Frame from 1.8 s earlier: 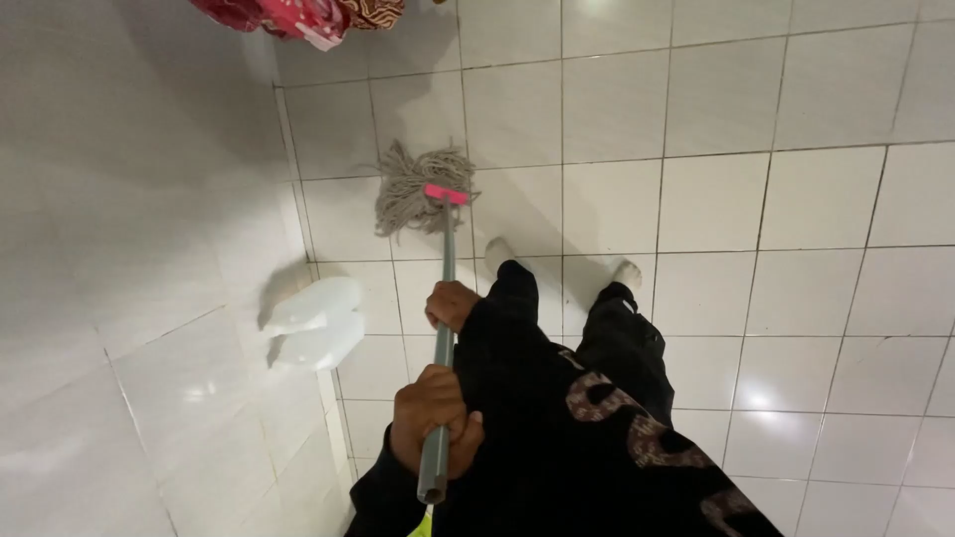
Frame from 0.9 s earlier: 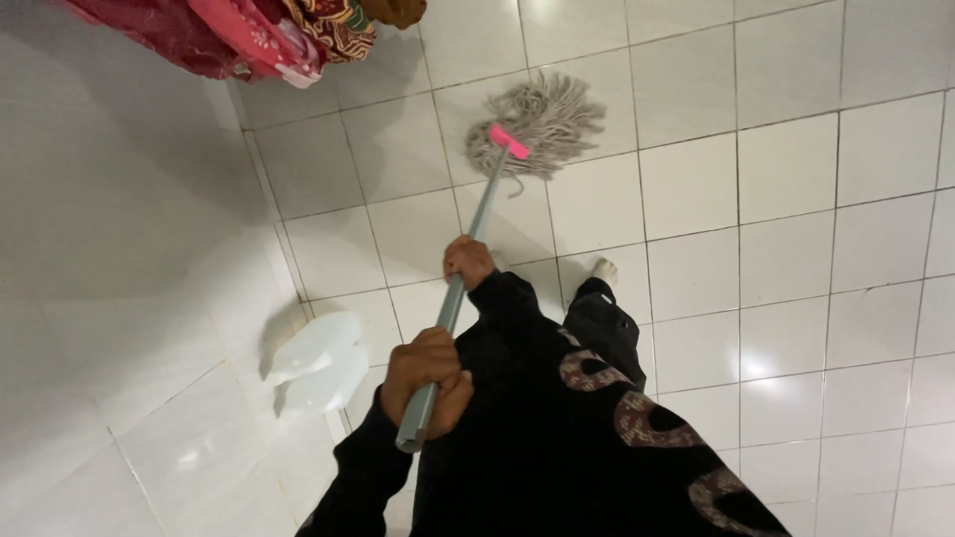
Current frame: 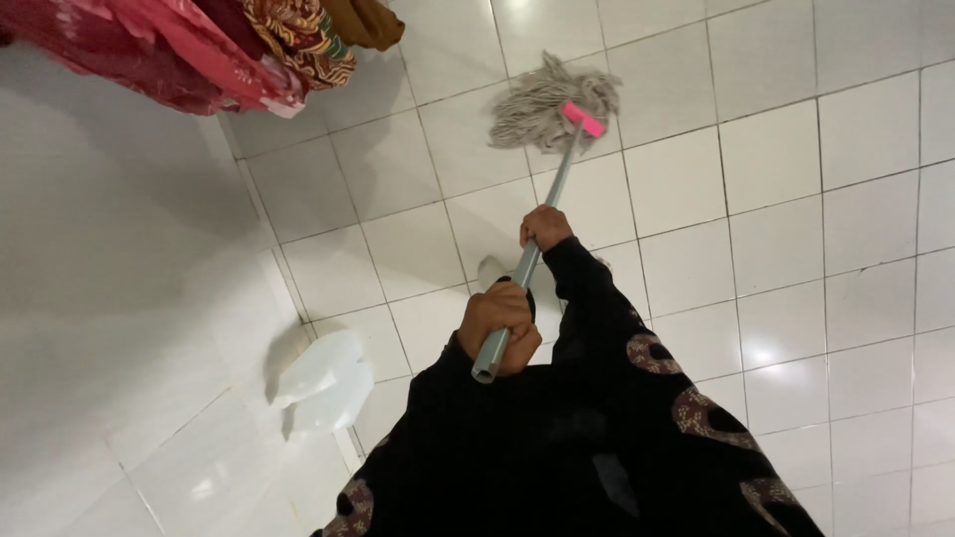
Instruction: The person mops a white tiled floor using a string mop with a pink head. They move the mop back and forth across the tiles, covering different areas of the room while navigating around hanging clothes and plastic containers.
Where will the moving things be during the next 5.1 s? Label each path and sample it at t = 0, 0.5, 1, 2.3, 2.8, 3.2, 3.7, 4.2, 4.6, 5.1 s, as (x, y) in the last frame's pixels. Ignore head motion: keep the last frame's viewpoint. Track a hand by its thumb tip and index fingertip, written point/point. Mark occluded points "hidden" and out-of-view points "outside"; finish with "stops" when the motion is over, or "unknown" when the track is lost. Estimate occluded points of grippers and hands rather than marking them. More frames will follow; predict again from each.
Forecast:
string mop with pink head and grey handle: (560, 179) (427, 188) (240, 241) (453, 149) (346, 173) (348, 171) (285, 118) (328, 152) (434, 158) (499, 186)
left hand: (535, 322)/(511, 345) (490, 330)/(461, 350) (331, 332)/(323, 359) (506, 293)/(485, 314) (416, 282)/(397, 310) (411, 298)/(396, 330) (318, 173)/(301, 211) (307, 233)/(317, 277) (402, 216)/(372, 259) (439, 287)/(413, 327)
right hand: (523, 226)/(518, 241) (434, 231)/(437, 253) (287, 257)/(306, 251) (445, 190)/(450, 202) (358, 213)/(360, 220) (363, 234)/(364, 247) (280, 165)/(261, 156) (303, 228)/(324, 237) (388, 210)/(401, 210) (460, 226)/(466, 247)

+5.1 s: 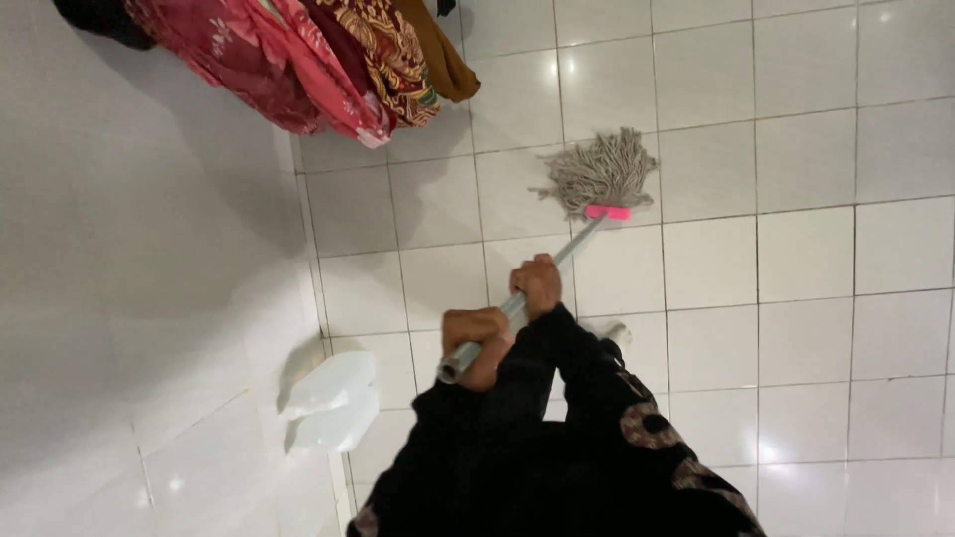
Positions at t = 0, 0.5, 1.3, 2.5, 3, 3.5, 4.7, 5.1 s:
string mop with pink head and grey handle: (571, 246) (391, 274) (629, 274) (454, 266) (663, 284) (451, 263) (527, 221) (525, 206)
left hand: (516, 331)/(483, 364) (493, 341)/(466, 375) (557, 341)/(525, 368) (456, 387)/(419, 428) (598, 371)/(561, 395) (441, 416)/(403, 456) (523, 391)/(487, 406) (456, 332)/(417, 348)
right hand: (517, 274)/(517, 295) (413, 292)/(418, 312) (579, 287)/(579, 309) (435, 303)/(438, 322) (613, 301)/(605, 303) (436, 318)/(430, 325) (526, 277)/(522, 291) (493, 270)/(490, 266)

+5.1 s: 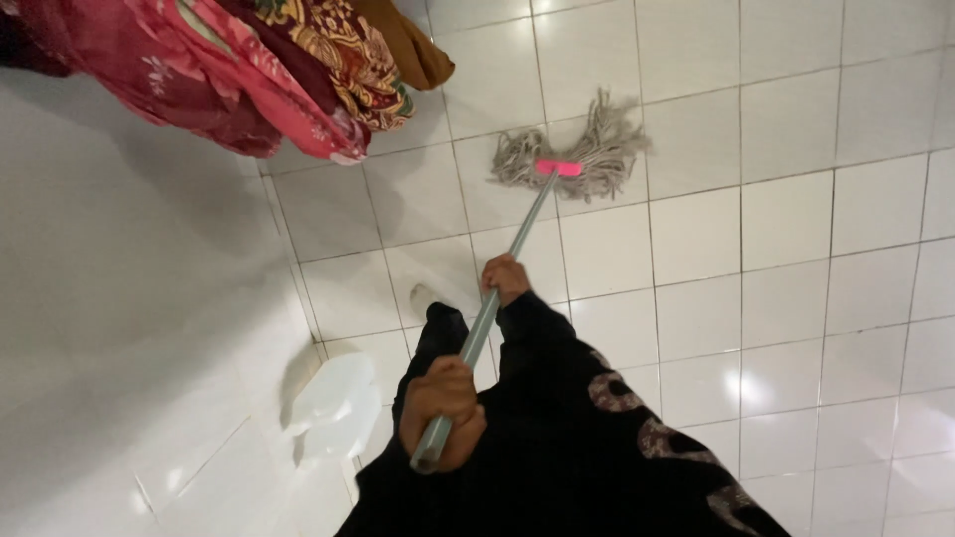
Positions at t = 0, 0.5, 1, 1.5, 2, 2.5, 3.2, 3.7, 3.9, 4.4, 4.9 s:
string mop with pink head and grey handle: (527, 228) (340, 255) (331, 270) (553, 226) (442, 228) (483, 222) (540, 235) (547, 249) (442, 270) (486, 294) (794, 270)
left hand: (482, 404)/(446, 431) (270, 442)/(219, 484) (349, 440)/(308, 473) (560, 422)/(519, 433) (458, 403)/(423, 434) (476, 393)/(445, 416) (549, 393)/(515, 419) (557, 392)/(519, 423) (488, 402)/(455, 440) (537, 418)/(515, 454) outside/(904, 446)
right hand: (493, 281)/(489, 276) (331, 316)/(325, 326) (341, 337)/(341, 341) (522, 268)/(518, 277) (419, 280)/(422, 290) (466, 262)/(464, 279) (513, 253)/(508, 266) (497, 273)/(487, 260) (415, 287)/(399, 276) (471, 297)/(471, 299) (692, 268)/(680, 278)

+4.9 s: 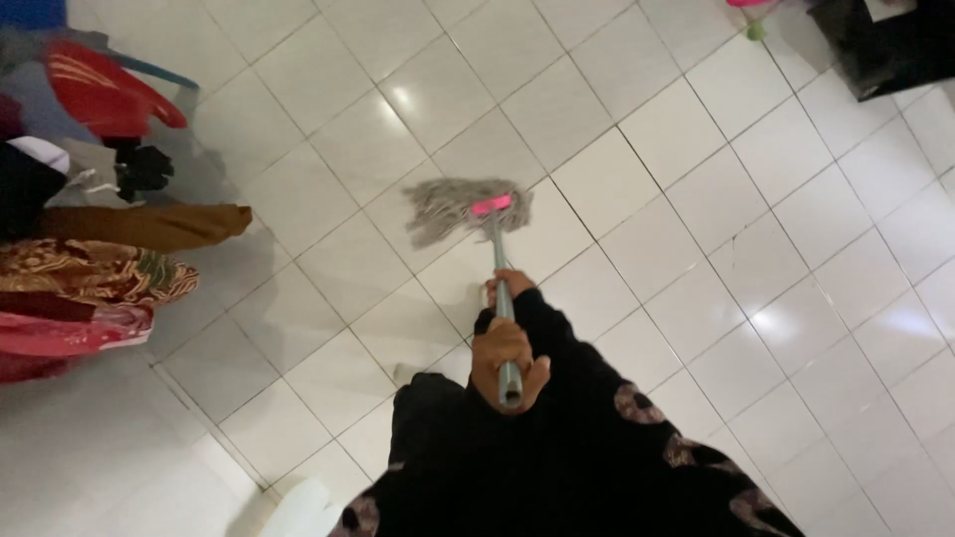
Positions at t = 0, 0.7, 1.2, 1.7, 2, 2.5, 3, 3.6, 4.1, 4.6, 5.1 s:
string mop with pink head and grey handle: (498, 251) (437, 221) (433, 202) (711, 42) (720, 34) (581, 165) (640, 173) (858, 75) (772, 132) (830, 165) (930, 97)
left hand: (548, 352)/(515, 380) (495, 331)/(467, 370) (548, 240)/(522, 279) (863, 84)/(819, 105) (815, 101)/(786, 117) (735, 199)/(722, 227) (766, 207)/(743, 250) outside outside outside outside
right hand: (489, 272)/(485, 284) (422, 279)/(430, 280) (438, 252)/(443, 257) (675, 111)/(679, 119) (670, 112)/(670, 116) (542, 228)/(540, 231) (580, 224)/(585, 232) (769, 136)/(763, 134) (697, 193)/(682, 189) (751, 237)/(757, 257) (849, 160)/(853, 185)

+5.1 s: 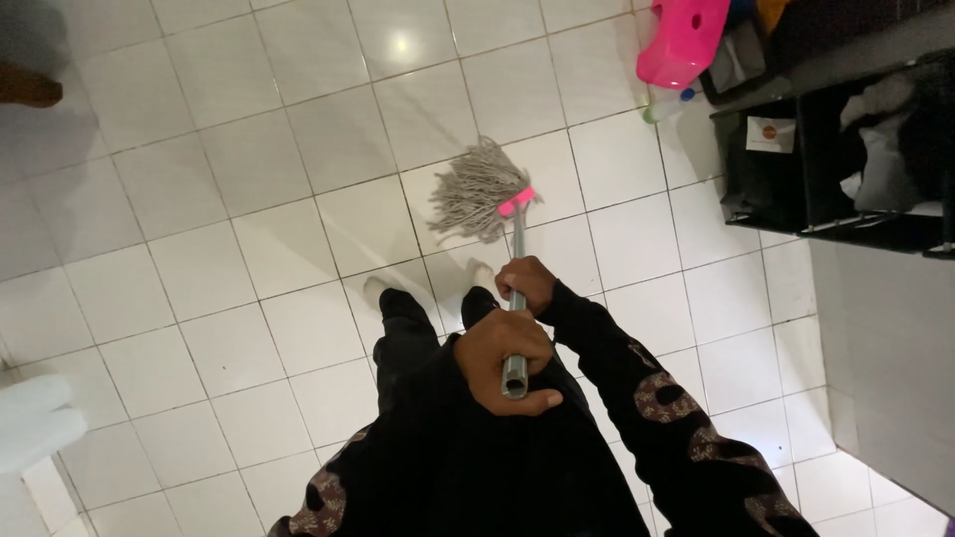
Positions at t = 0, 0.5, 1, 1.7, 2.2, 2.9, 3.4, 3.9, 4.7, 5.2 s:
string mop with pink head and grey handle: (518, 239) (483, 232) (286, 270) (505, 228) (571, 217) (406, 253) (568, 230) (530, 240) (466, 278) (730, 233)
left hand: (564, 390)/(509, 377) (435, 324)/(396, 358) (303, 336)/(268, 362) (501, 322)/(451, 339) (537, 271)/(501, 291) (418, 314)/(391, 362) (562, 309)/(523, 332) (478, 292)/(449, 319) (509, 341)/(479, 375) (786, 318)/(741, 328)
right hand: (503, 274)/(508, 299) (433, 271)/(440, 286) (319, 314)/(331, 325) (475, 267)/(485, 278) (509, 248)/(509, 259) (371, 263)/(382, 298) (532, 236)/(530, 270) (495, 247)/(476, 268) (430, 320)/(438, 313) (674, 255)/(664, 272)

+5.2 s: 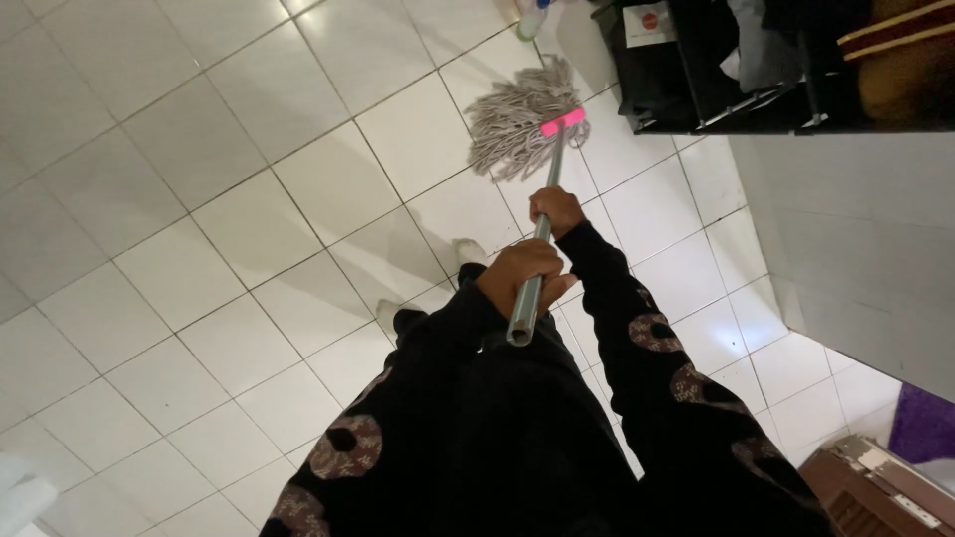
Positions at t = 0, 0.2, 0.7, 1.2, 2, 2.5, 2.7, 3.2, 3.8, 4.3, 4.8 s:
string mop with pink head and grey handle: (555, 169) (605, 173) (482, 223) (229, 349) (334, 279) (228, 220) (103, 245) (98, 296) (90, 349) outside (173, 241)
left hand: (575, 269)/(537, 290) (608, 270)/(571, 293) (441, 312)/(426, 344) (167, 487)/(149, 536) (268, 419)/(239, 440) (132, 357)/(107, 395) (83, 394)/(48, 432) outside outside outside (42, 411)/(21, 437)
right hand: (536, 197)/(531, 217) (571, 209)/(571, 227) (453, 237)/(444, 254) (235, 364)/(242, 377) (364, 276)/(371, 284) (257, 261)/(262, 271) (165, 282)/(171, 285) (166, 321)/(173, 327) (139, 365)/(153, 369) (44, 433)/(77, 441) (246, 253)/(248, 262)

